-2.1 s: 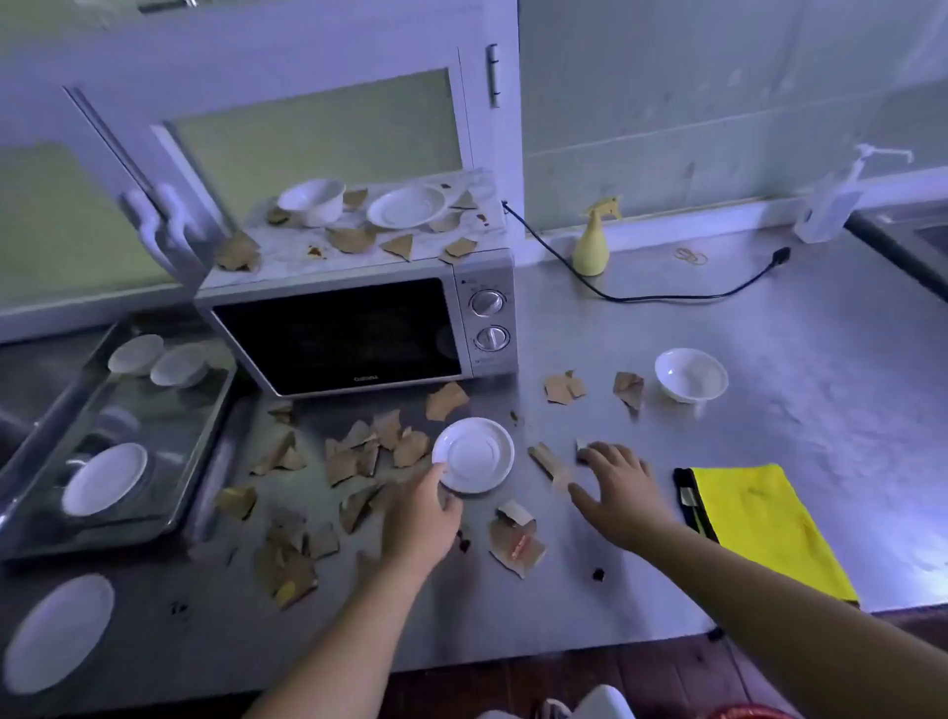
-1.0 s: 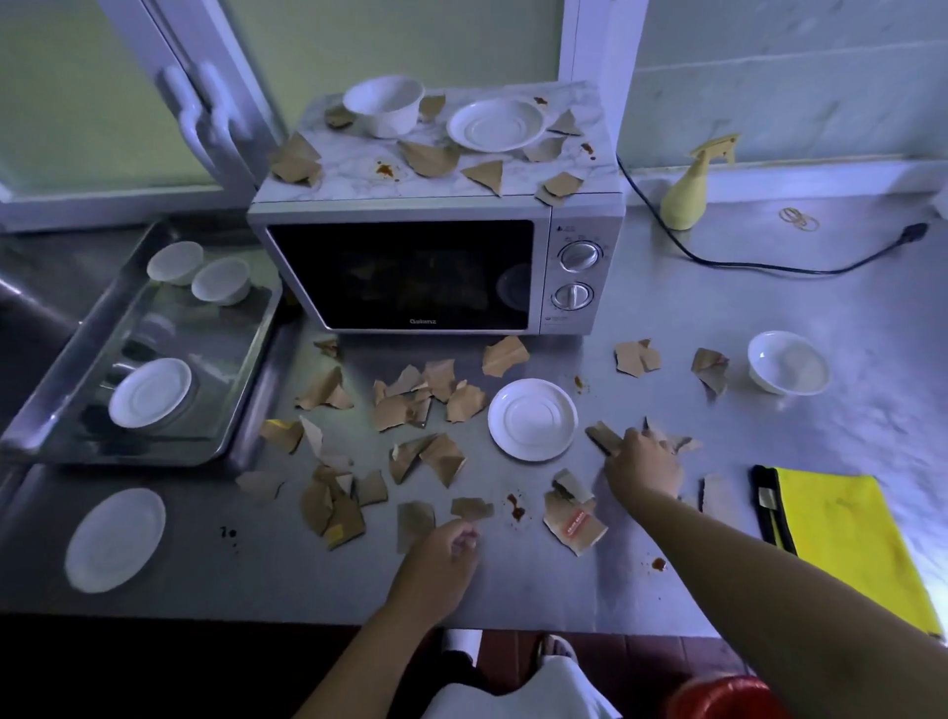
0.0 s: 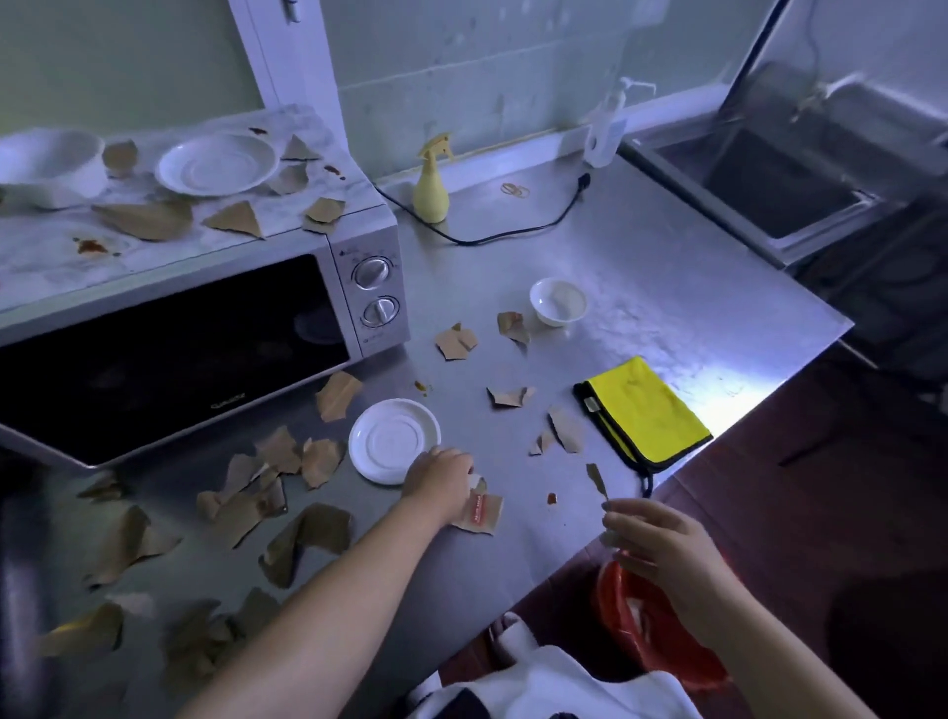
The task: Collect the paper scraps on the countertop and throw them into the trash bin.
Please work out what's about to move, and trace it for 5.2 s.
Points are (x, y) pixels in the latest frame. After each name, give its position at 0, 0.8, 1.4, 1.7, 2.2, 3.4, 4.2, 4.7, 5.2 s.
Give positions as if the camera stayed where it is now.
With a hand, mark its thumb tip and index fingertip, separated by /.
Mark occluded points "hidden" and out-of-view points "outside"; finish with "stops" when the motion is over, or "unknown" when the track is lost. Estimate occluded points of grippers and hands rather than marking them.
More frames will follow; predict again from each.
bunch of brown paper scraps: (597, 479) (582, 441) (600, 455) (567, 443) (518, 471) (455, 536) (430, 553) (406, 610) (347, 627)
small gray paper scrap: (476, 483) (471, 474) (517, 460) hidden hidden hidden hidden hidden hidden
left hand: (464, 471)/(469, 466) (467, 470)/(460, 458) (516, 457)/(516, 448) (560, 464)/(555, 457) (526, 486)/(520, 477) (455, 544)/(441, 538) (414, 548)/(413, 526) (396, 609)/(398, 584) (330, 641)/(338, 608)
right hand: (606, 522)/(601, 511) (592, 481)/(591, 473) (606, 485)/(608, 482) (577, 471)/(585, 465) (536, 494)/(540, 477) (572, 433)/(592, 449) (455, 544)/(440, 534) (420, 601)/(420, 574) (360, 643)/(356, 624)

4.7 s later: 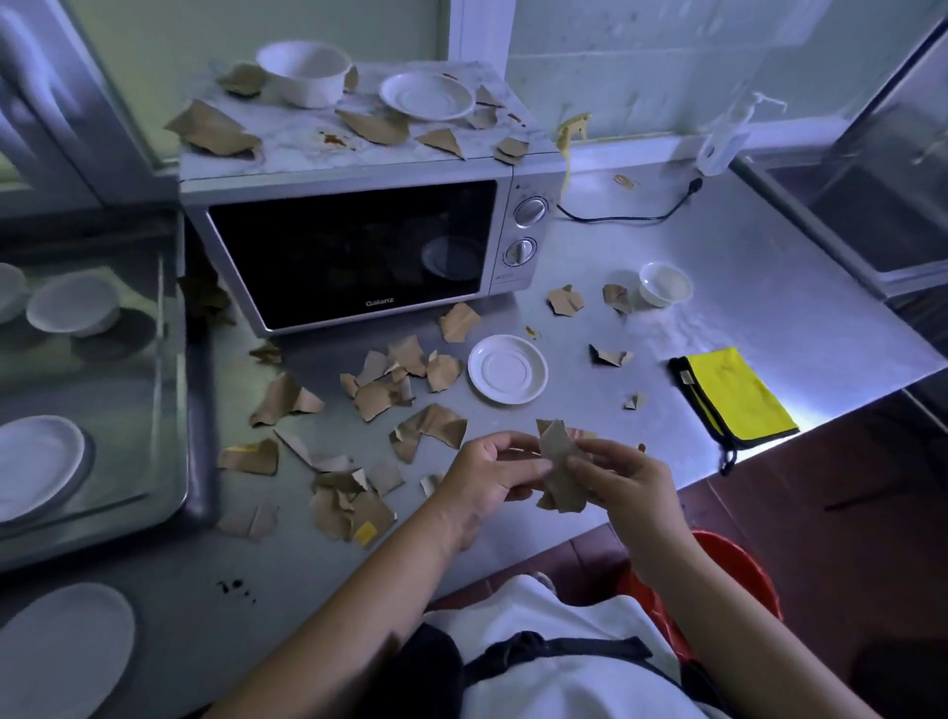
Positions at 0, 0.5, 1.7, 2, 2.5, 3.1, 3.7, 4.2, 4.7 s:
bunch of brown paper scraps: (560, 465) (513, 465) (574, 508) (555, 507) (529, 510) (554, 488) (624, 450) (541, 436) (524, 477)
gray-brown paper scrap: (431, 485) hidden (449, 501) (447, 497) hidden hidden hidden hidden hidden
left hand: (552, 463)/(550, 449) (503, 470)/(503, 453) (426, 485)/(432, 472) (426, 494)/(426, 495) (512, 520)/(534, 501) (518, 489)/(546, 478) (617, 439)/(621, 444) (530, 444)/(529, 434) (507, 482)/(495, 466)
right hand: (569, 464)/(570, 444) (518, 482)/(513, 471) (573, 527)/(575, 517) (558, 526)/(558, 514) (535, 532)/(537, 527) (556, 503)/(570, 463) (635, 465)/(645, 464) (632, 450)/(622, 426) (575, 427)/(582, 431)

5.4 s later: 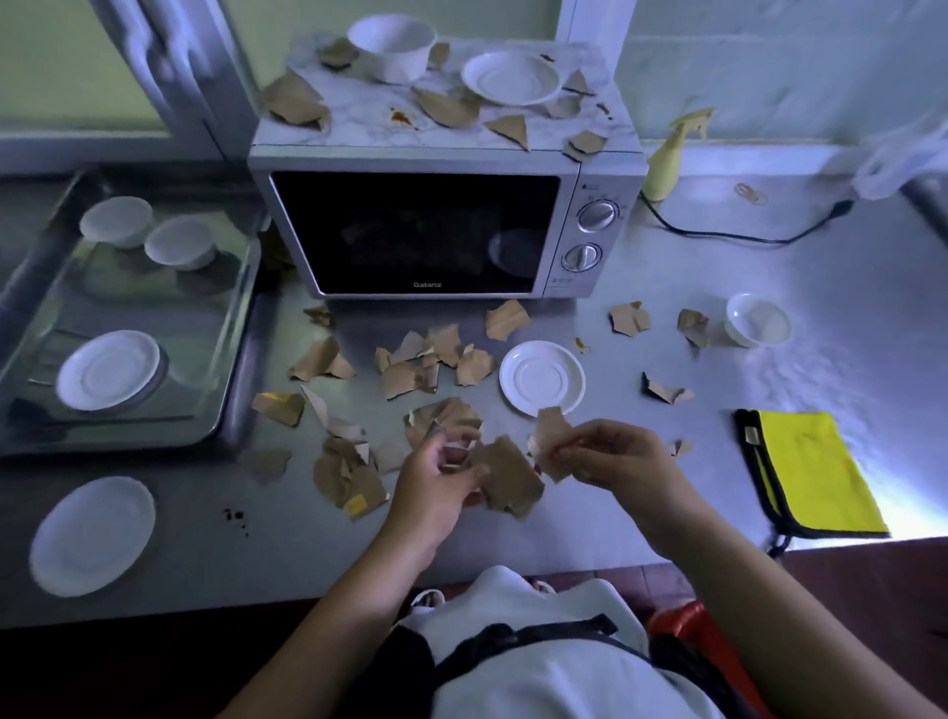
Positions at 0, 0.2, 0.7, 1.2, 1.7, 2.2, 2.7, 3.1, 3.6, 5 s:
bunch of brown paper scraps: (507, 474) (507, 480) (532, 528) (540, 501) (555, 452) (561, 451) (595, 459) (631, 461) (642, 459) (481, 493)
paper scrap with red print: (552, 440) (520, 468) hidden hidden hidden hidden hidden hidden hidden hidden
folded brown paper scrap: (665, 390) (665, 390) (665, 390) (665, 390) (665, 390) (658, 388) (650, 395) (650, 429) hidden hidden
left hand: (486, 469)/(483, 440) (492, 467)/(490, 441) (510, 506)/(522, 483) (518, 502)/(530, 476) (550, 457)/(543, 433) (548, 457)/(548, 431) (586, 471)/(581, 445) (612, 473)/(600, 450) (650, 472)/(625, 444) (329, 473)/(322, 475)
right hand: (560, 458)/(556, 453) (533, 490)/(530, 479) (533, 542)/(545, 518) (539, 511)/(545, 494) (658, 439)/(662, 431) (666, 397)/(665, 382) (666, 411)/(645, 411) (665, 446)/(670, 448) (659, 475)/(670, 463) (490, 491)/(482, 477)

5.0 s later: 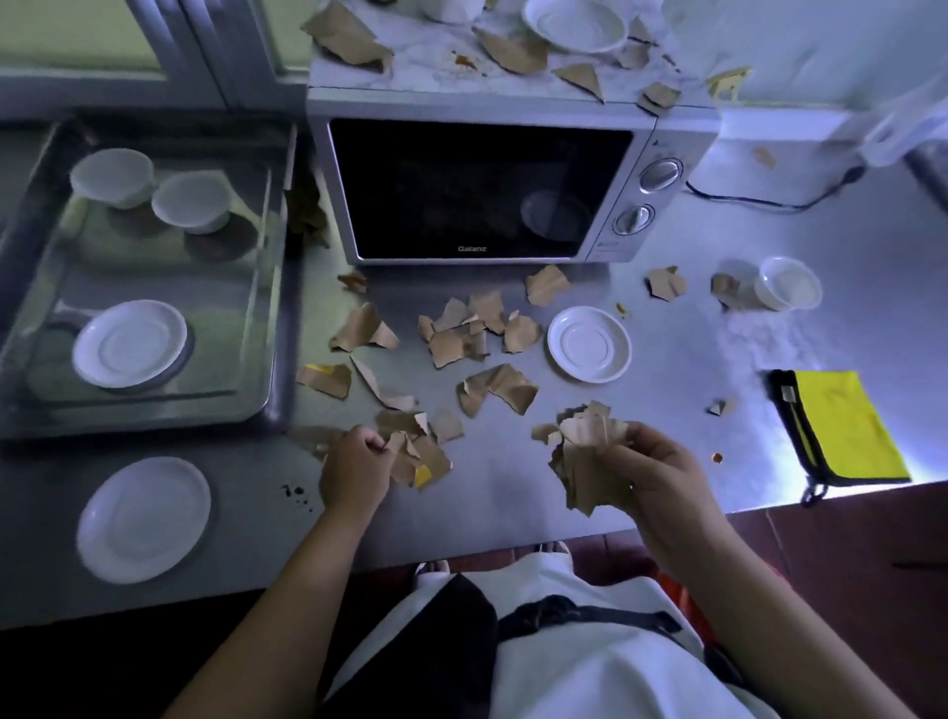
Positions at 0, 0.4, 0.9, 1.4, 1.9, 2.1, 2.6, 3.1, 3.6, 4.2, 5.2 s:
bunch of brown paper scraps: (587, 457) (560, 474) (502, 488) (489, 492) (479, 496) (489, 494) (497, 492) (498, 489) (524, 487) (537, 491) (538, 481)
large brown paper scrap: (394, 449) (454, 444) hidden hidden hidden hidden hidden hidden hidden hidden hidden
pale creased paper scrap: (314, 439) (314, 439) (314, 439) (314, 439) (314, 439) (314, 439) (314, 439) (314, 439) (314, 439) (330, 429) hidden
left hand: (391, 445)/(383, 447) (443, 444)/(436, 424) (493, 480)/(480, 469) (478, 470)/(459, 436) (474, 476)/(477, 446) (479, 480)/(482, 457) (485, 493)/(480, 474) (481, 504)/(459, 492) (317, 437)/(314, 409) (322, 430)/(321, 413) (510, 497)/(520, 487)
right hand: (597, 454)/(584, 441) (566, 475)/(557, 459) (524, 490)/(517, 482) (497, 497)/(500, 495) (491, 494)/(482, 484) (498, 505)/(493, 489) (511, 503)/(511, 477) (519, 496)/(509, 480) (547, 493)/(538, 472) (558, 501)/(551, 482) (550, 493)/(544, 486)

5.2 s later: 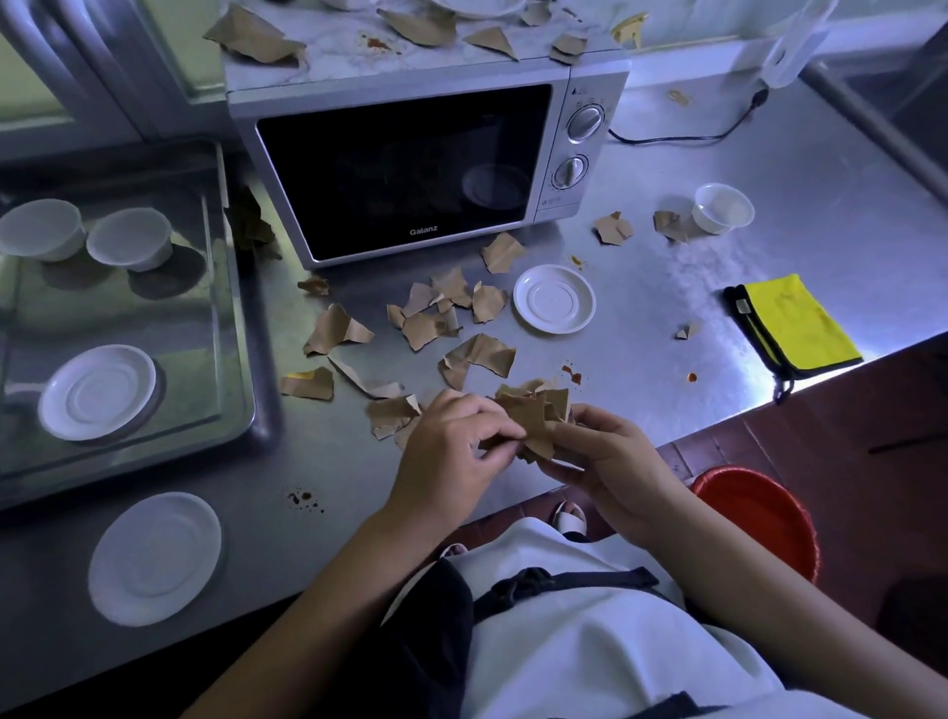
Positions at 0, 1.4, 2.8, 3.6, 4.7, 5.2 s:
bunch of brown paper scraps: (533, 420) (606, 438) (585, 398) (599, 400) (609, 411) (621, 395)
paper scrap with yellow patch: (421, 438) (421, 438) (439, 440) (448, 443) (399, 427) (414, 430)
torn brown paper scrap: (391, 415) (391, 415) (391, 415) (391, 415) (408, 414) (417, 424)
left hand: (511, 441)/(518, 429) (500, 448)/(491, 451) (429, 446)/(419, 451) (447, 449)/(436, 439) (404, 420)/(402, 407) (402, 431)/(402, 419)
right hand: (547, 429)/(540, 424) (621, 449)/(613, 426) (604, 405)/(591, 388) (617, 408)/(604, 391) (628, 422)/(615, 402) (641, 405)/(629, 387)

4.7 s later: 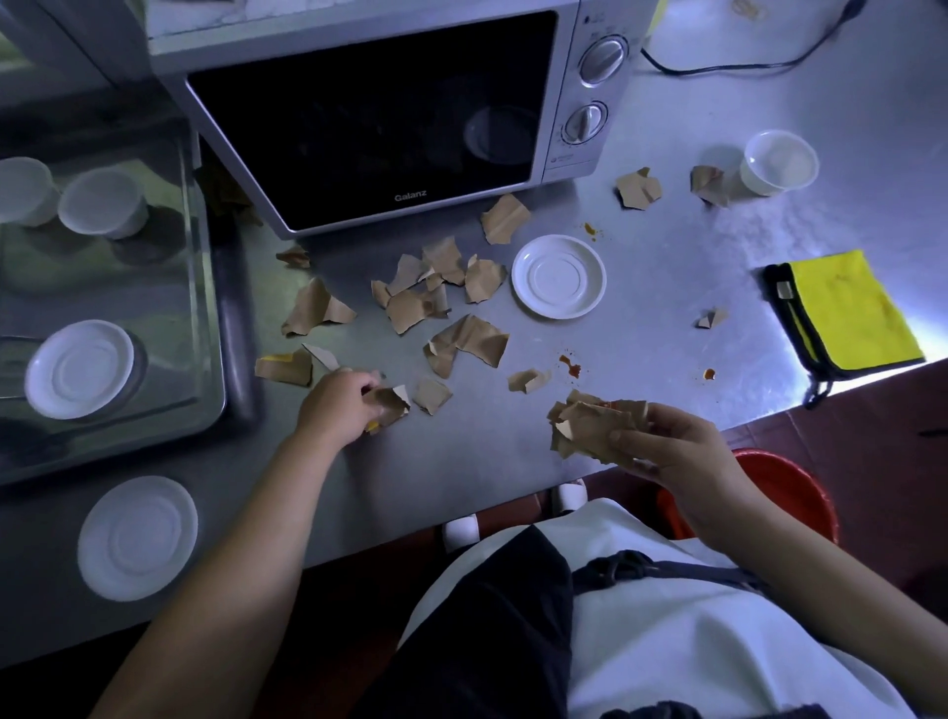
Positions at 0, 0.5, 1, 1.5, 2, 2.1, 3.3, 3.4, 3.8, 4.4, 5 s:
bunch of brown paper scraps: (595, 428) (610, 412) (582, 383) (561, 411) (548, 420) (541, 425) (428, 464) (431, 467) (434, 454) (477, 468) (440, 504)
paper scrap with yellow patch: (376, 420) (389, 425) (424, 411) hidden hidden hidden hidden hidden hidden hidden hidden
small brown paper scrap: (527, 381) (527, 381) (527, 381) (527, 381) (527, 381) (527, 381) (527, 381) (529, 380) (506, 374) (458, 455) hidden
left hand: (383, 410)/(382, 396) (380, 423)/(378, 412) (412, 419)/(419, 406) (546, 406)/(561, 383) (521, 399)/(536, 389) (529, 410)/(526, 398) (411, 477)/(399, 458) (413, 481)/(402, 465) (424, 468)/(410, 452) (470, 482)/(456, 458) (427, 518)/(413, 505)
right hand: (615, 444)/(603, 418) (632, 426)/(620, 403) (600, 391)/(591, 383) (582, 401)/(586, 393) (565, 417)/(558, 389) (554, 418)/(549, 385) (548, 386)/(541, 367) (540, 380)/(532, 369) (510, 381)/(519, 384) (483, 449)/(476, 448) (472, 335)/(456, 326)

